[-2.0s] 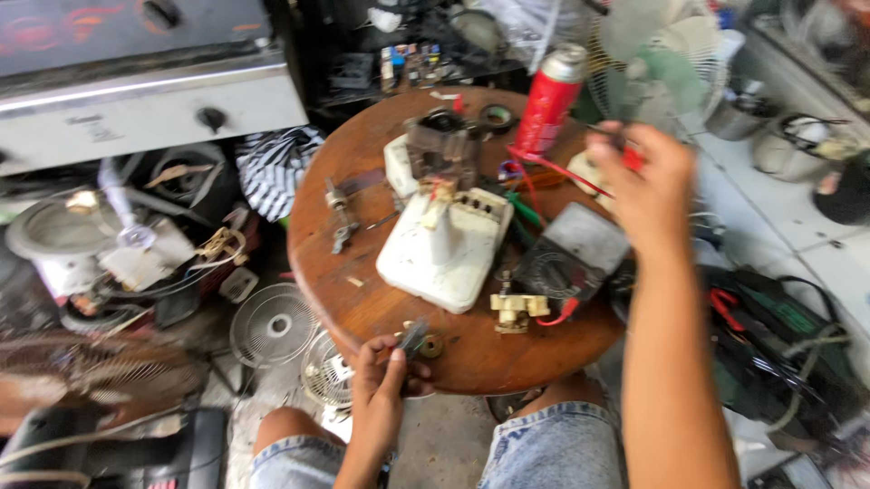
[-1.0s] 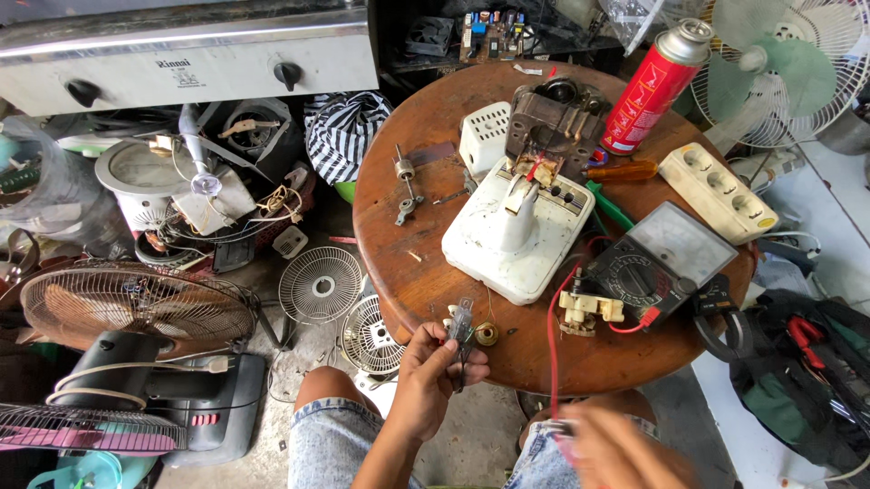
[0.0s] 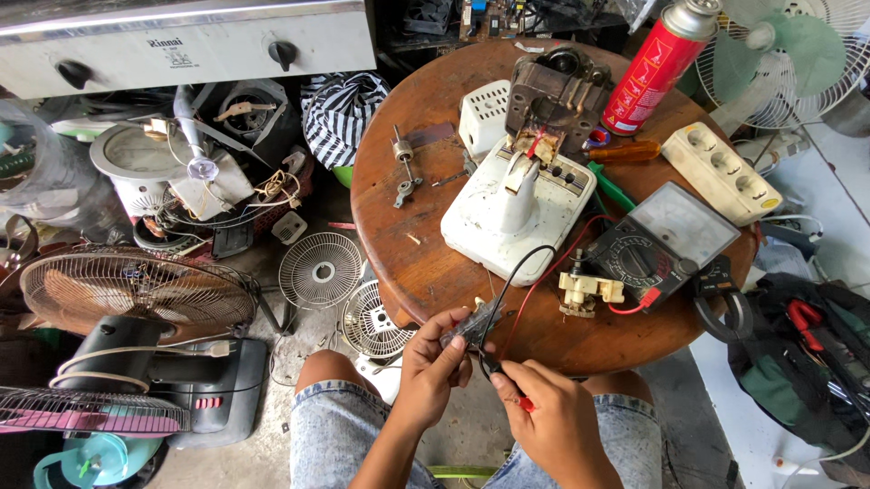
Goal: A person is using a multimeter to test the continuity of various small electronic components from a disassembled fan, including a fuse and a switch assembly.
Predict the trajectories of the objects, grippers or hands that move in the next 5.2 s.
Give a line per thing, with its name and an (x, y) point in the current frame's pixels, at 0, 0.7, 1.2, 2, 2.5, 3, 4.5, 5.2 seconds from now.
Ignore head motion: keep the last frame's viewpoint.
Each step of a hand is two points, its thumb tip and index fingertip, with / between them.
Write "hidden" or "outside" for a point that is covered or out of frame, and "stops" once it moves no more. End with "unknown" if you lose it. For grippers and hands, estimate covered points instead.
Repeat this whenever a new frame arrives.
grey fan push-button switch assembly: (474, 325) (464, 315) (463, 310) (462, 313) (466, 315) (468, 298) (489, 299) (487, 295)
red multimeter probe: (523, 401) (774, 467) (649, 421) (510, 369) (506, 371) (519, 371) (536, 367) (583, 389)
black multimeter probe: (491, 365) (788, 426) (639, 391) (477, 354) (482, 351) (491, 344) (508, 337) (527, 348)
left hand: (463, 338)/(468, 313) (465, 339)/(455, 312) (463, 340)/(448, 312) (446, 325)/(450, 307) (452, 329)/(446, 315) (465, 315)/(451, 299) (490, 319)/(481, 308) (483, 310)/(470, 291)
right hand: (496, 378)/(498, 370) (731, 389)/(770, 422) unknown

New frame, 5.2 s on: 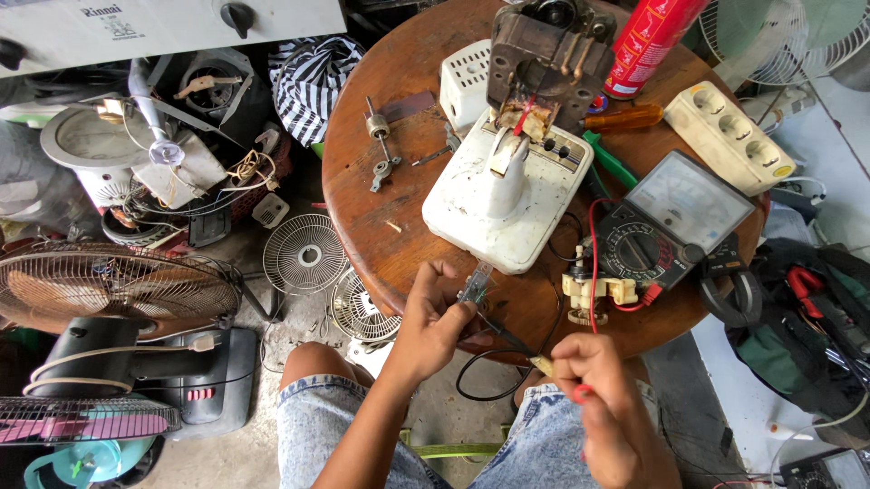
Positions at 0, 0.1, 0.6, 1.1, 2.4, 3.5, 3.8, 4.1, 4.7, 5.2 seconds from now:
black multimeter probe: (518, 346) (520, 349) (506, 357) (498, 366) (498, 367) (496, 366) (494, 367) (491, 360) (492, 354) (487, 352)
left hand: (471, 303)/(456, 284) (471, 307)/(466, 278) (465, 310)/(482, 284) (462, 315)/(477, 288) (463, 313)/(477, 290) (463, 314)/(476, 290) (460, 313)/(475, 289) (462, 309)/(474, 287) (448, 313)/(477, 283) (456, 326)/(481, 288)
right hand: (597, 401)/(557, 359) (593, 376)/(570, 360) (586, 358)/(559, 323) (493, 337)/(491, 340) (490, 325)/(485, 313) (485, 318)/(483, 307) (496, 332)/(496, 325) (495, 354)/(484, 337) (488, 371)/(497, 385) (482, 372)/(505, 391)

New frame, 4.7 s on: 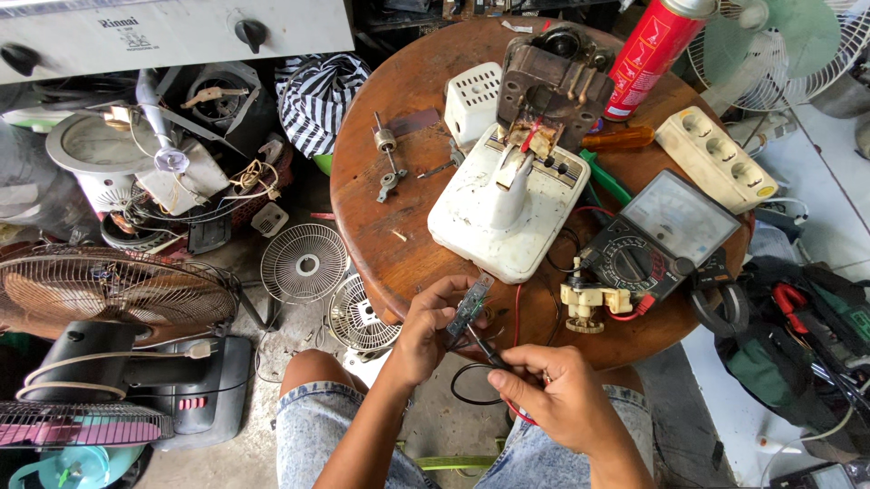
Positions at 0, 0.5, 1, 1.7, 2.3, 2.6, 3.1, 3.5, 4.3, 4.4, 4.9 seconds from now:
grey fan push-button switch assembly: (469, 306) (471, 303) (469, 302) (468, 299) (466, 292) (473, 298) (483, 294) (470, 325) (467, 341) (471, 340) (481, 336)
black multimeter probe: (493, 359) (489, 357) (491, 357) (495, 369) (509, 358) (496, 356) (507, 350) (501, 352) (489, 354) (495, 348) (515, 326)
left hand: (451, 319)/(479, 290) (459, 331)/(483, 295) (461, 327)/(482, 292) (465, 321)/(479, 280) (456, 318)/(467, 271) (453, 314)/(469, 278) (472, 308)/(476, 288) (467, 293)/(465, 296) (448, 325)/(447, 333) (460, 326)/(457, 333) (463, 317)/(471, 308)
right hand: (490, 375)/(498, 388) (484, 377)/(506, 395) (485, 375)/(498, 390) (572, 350)/(573, 329) (502, 369)/(495, 378) (488, 363)/(488, 379) (499, 356)/(500, 372) (489, 355)/(488, 364) (474, 358)/(485, 325) (477, 361)/(485, 314) (493, 335)/(501, 340)

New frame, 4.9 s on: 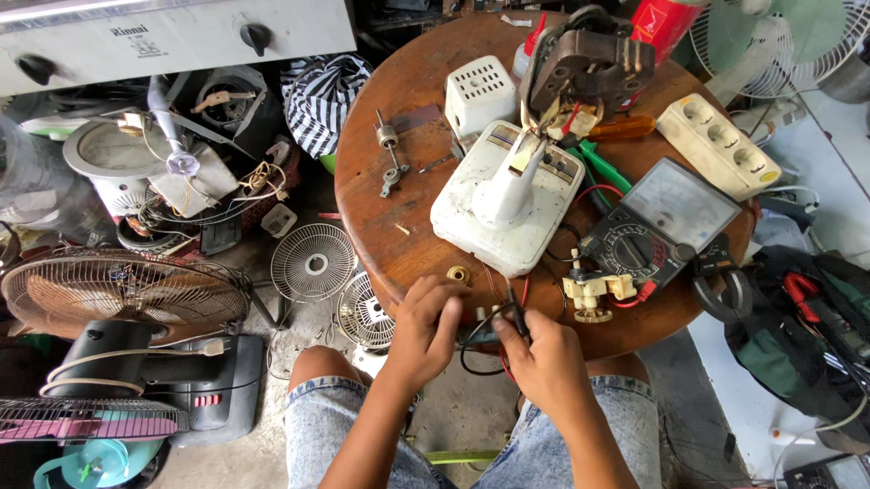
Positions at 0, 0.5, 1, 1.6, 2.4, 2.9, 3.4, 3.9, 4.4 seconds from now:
grey fan push-button switch assembly: (484, 326) (483, 332) (480, 291) (480, 304) (479, 298) (473, 292) stops
black multimeter probe: (518, 316) (535, 312) (505, 346) (484, 345) stops
left hand: (465, 306)/(474, 298) (484, 363)/(476, 317) (455, 296)/(459, 293) (450, 290)/(470, 293) (452, 302)/(466, 312) (448, 304)/(459, 286) stops
right hand: (496, 325)/(505, 331) (516, 319)/(510, 322) (511, 364)/(498, 360) (489, 357)/(478, 345) (483, 350)/(475, 347) (483, 351)/(477, 348) (483, 350)/(477, 349) (480, 349)/(473, 344) (482, 348)/(479, 355)

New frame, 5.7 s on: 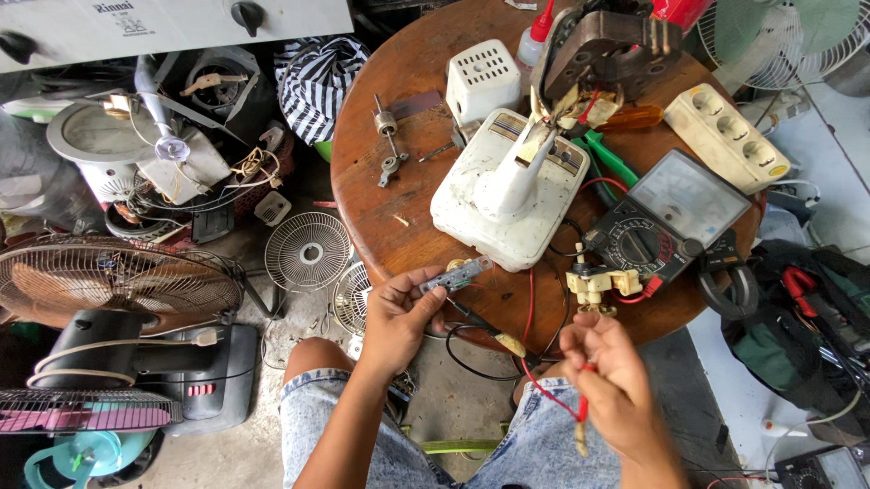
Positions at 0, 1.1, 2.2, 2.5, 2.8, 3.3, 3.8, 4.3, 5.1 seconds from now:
grey fan push-button switch assembly: (455, 277) (459, 274) (443, 264) (445, 264) (445, 264) (443, 264) (443, 263) (446, 265) (475, 316)
red multimeter probe: (583, 405) hidden (498, 371) (498, 370) (501, 370) (495, 378) (487, 373) (485, 373) (508, 389)
black multimeter probe: (480, 323) (481, 326) (489, 299) (492, 298) (492, 299) (486, 297) (480, 303) (478, 303) (533, 333)
left hand: (444, 291)/(446, 272) (447, 287)/(448, 271) (435, 278)/(436, 264) (434, 278)/(434, 264) (432, 278)/(434, 265) (432, 278)/(435, 264) (428, 284)/(430, 262) (425, 285)/(431, 262) (467, 339)/(463, 314)
right hand: (573, 374)/(572, 326) (508, 398)/(491, 346) (491, 337)/(484, 307) (489, 338)/(484, 311) (492, 337)/(486, 312) (498, 307)/(488, 283) (498, 309)/(487, 296) (495, 308)/(484, 296) (486, 312)/(521, 338)

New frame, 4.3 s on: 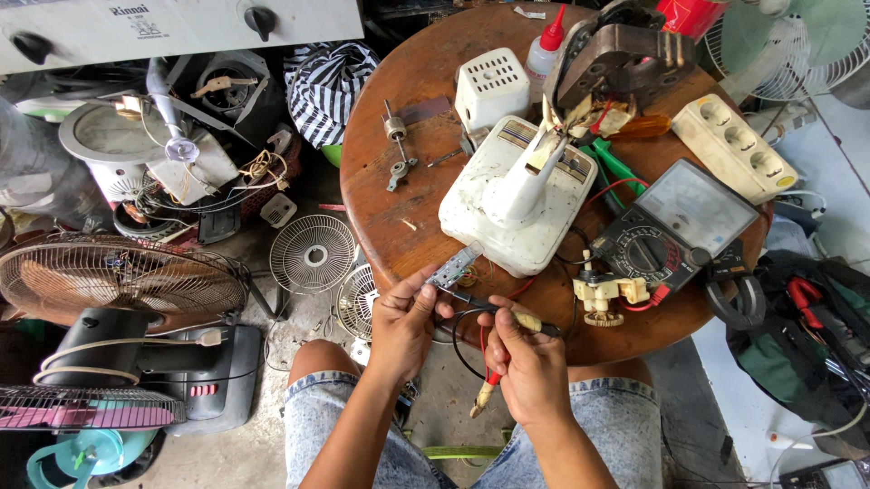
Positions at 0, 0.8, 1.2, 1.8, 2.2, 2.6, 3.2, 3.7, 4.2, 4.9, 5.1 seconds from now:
grey fan push-button switch assembly: (453, 269) (482, 320) (494, 306) (471, 302) (477, 298) (478, 296) (500, 310) (501, 309) (497, 298) (516, 302) (501, 285)
red multimeter probe: (491, 378) (514, 394) (489, 386) hidden hidden hidden (569, 370) (561, 374) (569, 338) (553, 353) (558, 349)
black multimeter probe: (487, 307) (543, 340) (551, 363) (552, 364) (527, 329) (529, 325) (490, 375) stops
left hand: (432, 289)/(438, 266) (473, 343)/(470, 318) (477, 339)/(481, 341) (448, 314)/(450, 338) (460, 316)/(457, 320) (448, 293)/(451, 269) (481, 309)/(483, 295) (475, 309)/(485, 298) (457, 280)/(490, 280) (542, 335)/(515, 298) (519, 304)/(506, 287)
right hand: (502, 313)/(491, 300) (493, 316)/(528, 343) (507, 305)/(512, 340) (513, 334)/(515, 351) (509, 315)/(527, 323) (502, 311)/(527, 329) (561, 367)/(554, 315) (569, 364)/(555, 348) (560, 346)/(563, 321) (487, 351)/(538, 316) (526, 323)/(527, 311)

